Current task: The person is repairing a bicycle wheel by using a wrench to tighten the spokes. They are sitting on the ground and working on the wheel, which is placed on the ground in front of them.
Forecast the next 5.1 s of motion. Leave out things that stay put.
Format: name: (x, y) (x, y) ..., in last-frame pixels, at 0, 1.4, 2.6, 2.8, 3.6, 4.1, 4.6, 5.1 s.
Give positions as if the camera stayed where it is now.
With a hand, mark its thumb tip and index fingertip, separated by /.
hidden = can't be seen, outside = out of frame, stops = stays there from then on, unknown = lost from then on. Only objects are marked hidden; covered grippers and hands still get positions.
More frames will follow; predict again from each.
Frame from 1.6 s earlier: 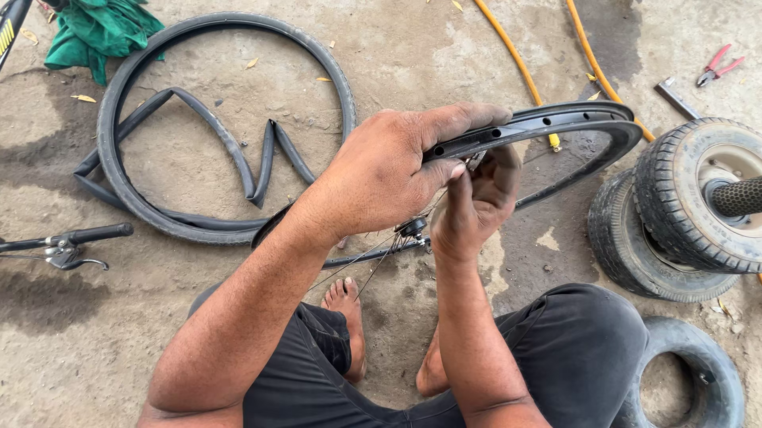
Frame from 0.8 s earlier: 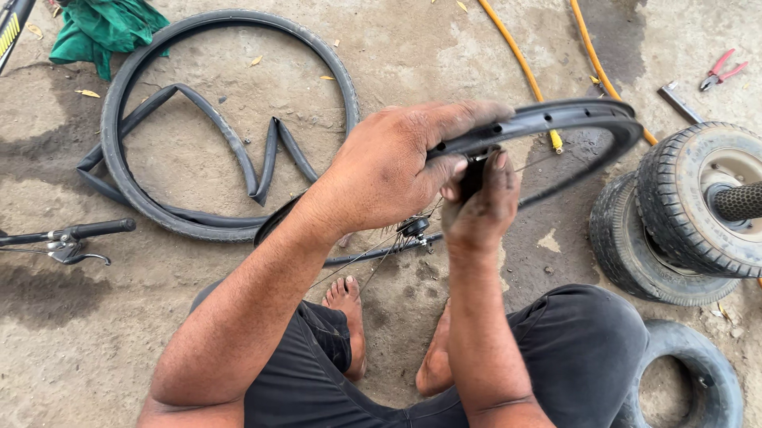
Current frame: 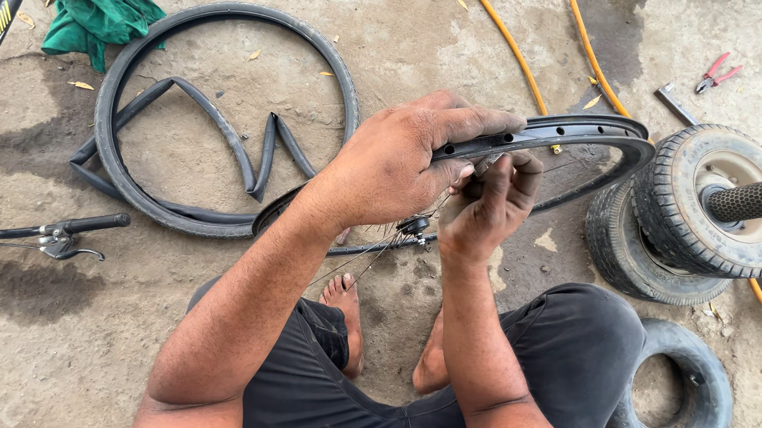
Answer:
round silver spoke wrench: (491, 162) (486, 157) (492, 162) (490, 158) (489, 155) (480, 150) (495, 158) (489, 152)
left hand: (462, 171)/(514, 117) (467, 166)/(506, 110) (461, 178)/(513, 120) (460, 170)/(507, 112) (465, 163)/(510, 108) (464, 155)/(503, 98) (472, 166)/(513, 108) (465, 163)/(513, 104)
right hand: (509, 162)/(514, 157) (481, 174)/(490, 145) (500, 163)/(488, 144) (506, 160)/(506, 141) (507, 158)/(507, 143) (484, 182)/(498, 130) (514, 155)/(506, 136) (514, 160)/(493, 142)

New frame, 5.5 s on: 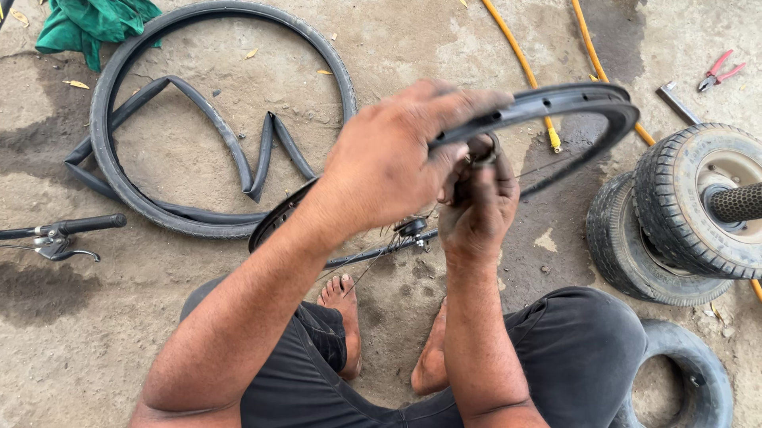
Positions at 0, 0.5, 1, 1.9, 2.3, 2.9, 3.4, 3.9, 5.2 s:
black bicycle wheel rim with hub and spokes: (429, 195) (428, 193) (419, 185) (428, 178) (435, 177) (434, 193) (440, 193) (444, 194) (440, 201)
round silver spoke wrench: (481, 149) (495, 147) (478, 158) hidden hidden hidden (502, 162) (468, 162) (490, 174)
left hand: (463, 154)/(501, 95) (461, 152)/(504, 95) (449, 129)/(456, 95) (494, 102)/(492, 90) (451, 160)/(524, 85) (452, 158)/(464, 88) (449, 153)/(466, 85) (458, 163)/(496, 120) (465, 191)/(507, 147)
right hand: (490, 161)/(478, 139) (474, 151)/(483, 154) (470, 151)/(467, 156) (422, 182)/(430, 186) (395, 182)/(423, 165) (436, 174)/(439, 180) (491, 161)/(486, 160) (464, 164)/(468, 149) (487, 178)/(499, 134)

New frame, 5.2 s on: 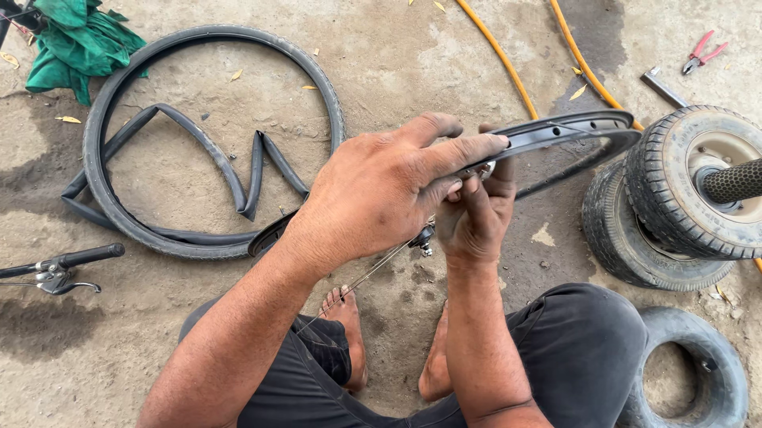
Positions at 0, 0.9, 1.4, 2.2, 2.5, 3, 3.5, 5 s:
black bicycle wheel rim with hub and spokes: (431, 202) (430, 199) (435, 193) (434, 196) (434, 198) (432, 198) (434, 204) (454, 203)
round silver spoke wrench: (481, 169) (497, 164) (472, 147) (468, 160) (471, 159) (477, 159) (476, 162) (458, 188)
left hand: (455, 189)/(493, 142) (469, 181)/(507, 138) (446, 169)/(490, 116) (457, 178)/(489, 129) (451, 185)/(490, 129) (456, 183)/(493, 129) (451, 185)/(493, 137) (455, 190)/(498, 122)
right hand: (477, 173)/(487, 127) (511, 172)/(497, 151) (482, 161)/(479, 138) (456, 170)/(484, 129) (469, 168)/(485, 134) (490, 161)/(496, 123) (493, 169)/(492, 135) (460, 170)/(457, 158)

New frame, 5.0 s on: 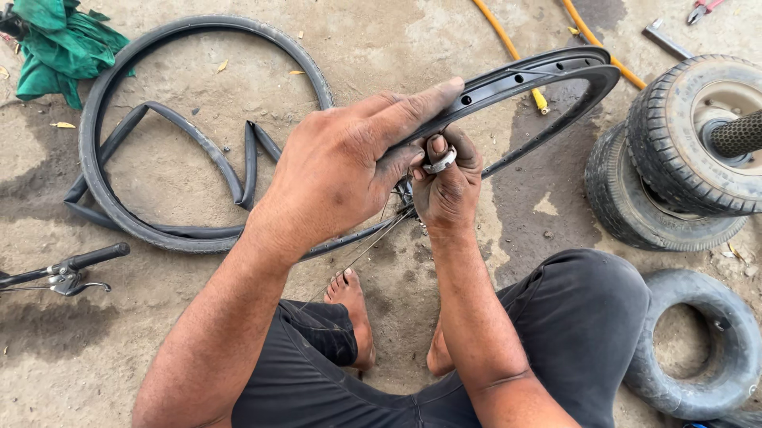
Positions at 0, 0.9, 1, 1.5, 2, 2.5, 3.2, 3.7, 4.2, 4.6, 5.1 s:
black bicycle wheel rim with hub and spokes: (419, 172) (384, 175) (387, 179) (393, 171) (381, 166) (409, 165) (417, 167) (414, 171) (401, 179) (395, 194) (401, 195)
round silver spoke wrench: (439, 160) (413, 139) (408, 144) (420, 134) (431, 112) (435, 122) (460, 107) (466, 108) (478, 125) (477, 129) (484, 125)
left hand: (423, 160)/(453, 80) (373, 130)/(382, 87) (373, 129)/(385, 83) (366, 125)/(396, 78) (351, 123)/(372, 73) (384, 140)/(417, 81) (396, 148)/(431, 88) (403, 147)/(437, 88) (408, 166)/(440, 111) (404, 167)/(450, 112) (409, 168)/(448, 107)
right hand: (440, 142)/(436, 130) (413, 127)/(407, 115) (405, 132)/(399, 120) (422, 142)/(422, 110) (420, 132)/(440, 87) (451, 115)/(448, 105) (456, 130)/(463, 107) (456, 128)/(462, 117) (444, 121)/(491, 98) (469, 124)/(498, 97) (494, 114)/(475, 115)

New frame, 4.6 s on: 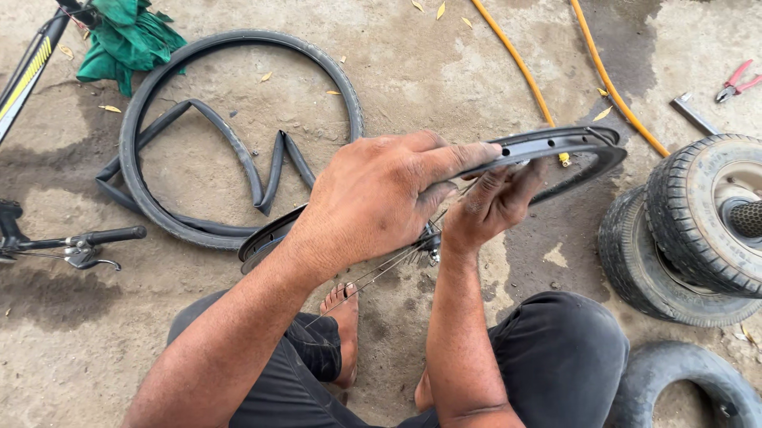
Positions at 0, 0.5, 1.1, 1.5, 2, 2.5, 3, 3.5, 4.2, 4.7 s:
left hand: (440, 190)/(491, 147) (445, 192)/(489, 143) (453, 192)/(487, 143) (465, 189)/(494, 150) (455, 187)/(486, 138) (451, 191)/(482, 141) (447, 196)/(487, 144) (457, 195)/(491, 144) (451, 192)/(483, 142) (455, 189)/(485, 140)
right hand: (503, 162)/(532, 142) (527, 156)/(508, 155) (531, 160)/(506, 131) (509, 172)/(523, 150) (539, 167)/(508, 151) (528, 166)/(505, 126) (549, 160)/(508, 151) (539, 167)/(506, 149) (534, 163)/(501, 138) (542, 167)/(506, 146)

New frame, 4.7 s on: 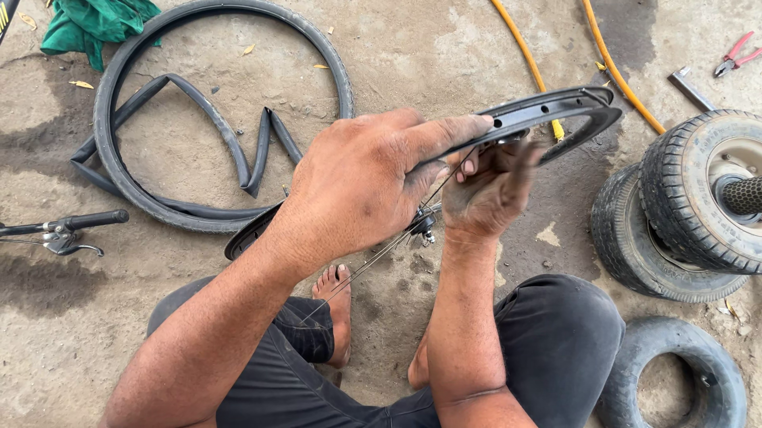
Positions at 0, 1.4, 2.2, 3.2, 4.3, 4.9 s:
black bicycle wheel rim with hub and spokes: (421, 199) (418, 192) (411, 177) (415, 182) (419, 181) (425, 191)
round silver spoke wrench: (507, 140) (512, 165) (494, 136) (458, 142) (485, 135) (487, 153)
left hand: (449, 170)/(482, 117) (435, 161)/(469, 105) (416, 129)/(435, 59) (426, 134)/(441, 98) (450, 153)/(467, 110) (461, 178)/(477, 132)
right hand: (541, 148)/(504, 126) (516, 139)/(501, 119) (503, 144)/(508, 127) (472, 140)/(479, 130) (485, 155)/(488, 137) (490, 152)/(504, 114)

